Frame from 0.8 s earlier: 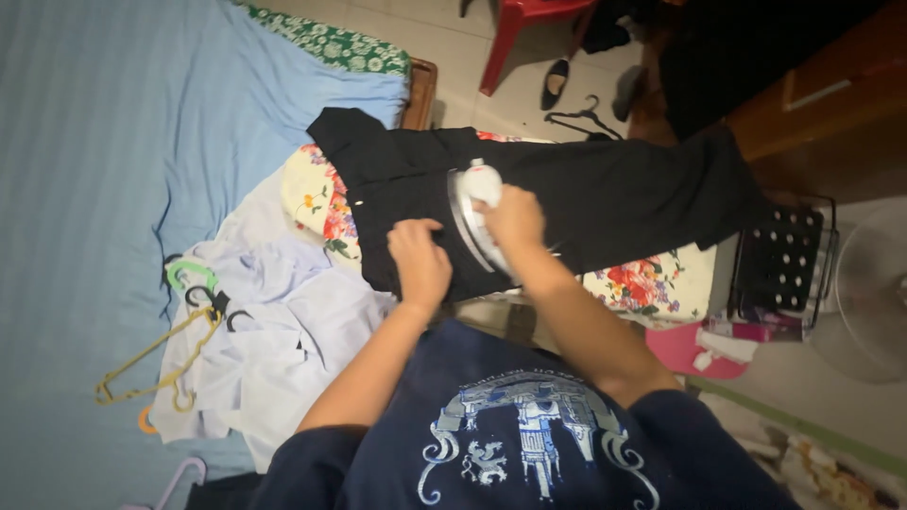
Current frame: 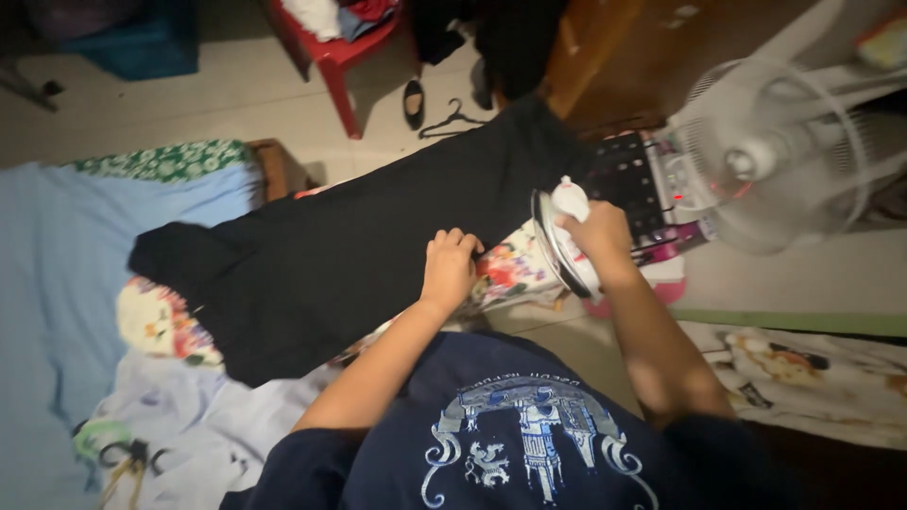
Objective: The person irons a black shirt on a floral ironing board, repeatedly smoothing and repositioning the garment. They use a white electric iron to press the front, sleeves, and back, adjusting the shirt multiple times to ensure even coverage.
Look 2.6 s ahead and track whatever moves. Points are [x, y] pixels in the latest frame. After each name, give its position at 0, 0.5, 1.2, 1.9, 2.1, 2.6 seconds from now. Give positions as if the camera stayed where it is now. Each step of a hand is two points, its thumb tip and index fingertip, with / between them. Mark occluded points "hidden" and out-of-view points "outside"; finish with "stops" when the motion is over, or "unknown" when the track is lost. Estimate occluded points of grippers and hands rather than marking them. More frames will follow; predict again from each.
white electric iron: [564, 238] [636, 189] [644, 210] stops
black shirt: [366, 244] [366, 244] [366, 244] [394, 274] [407, 252] [420, 161]
left hand: [466, 259]/[479, 250] [553, 240]/[558, 226] [409, 277]/[381, 252] [281, 342]/[287, 319] [258, 334]/[172, 305] [264, 242]/[259, 233]
right hand: [559, 221]/[584, 212] [625, 168]/[646, 165] [467, 268]/[459, 233] [314, 343]/[258, 332] [346, 304]/[307, 294] [458, 107]/[457, 109]

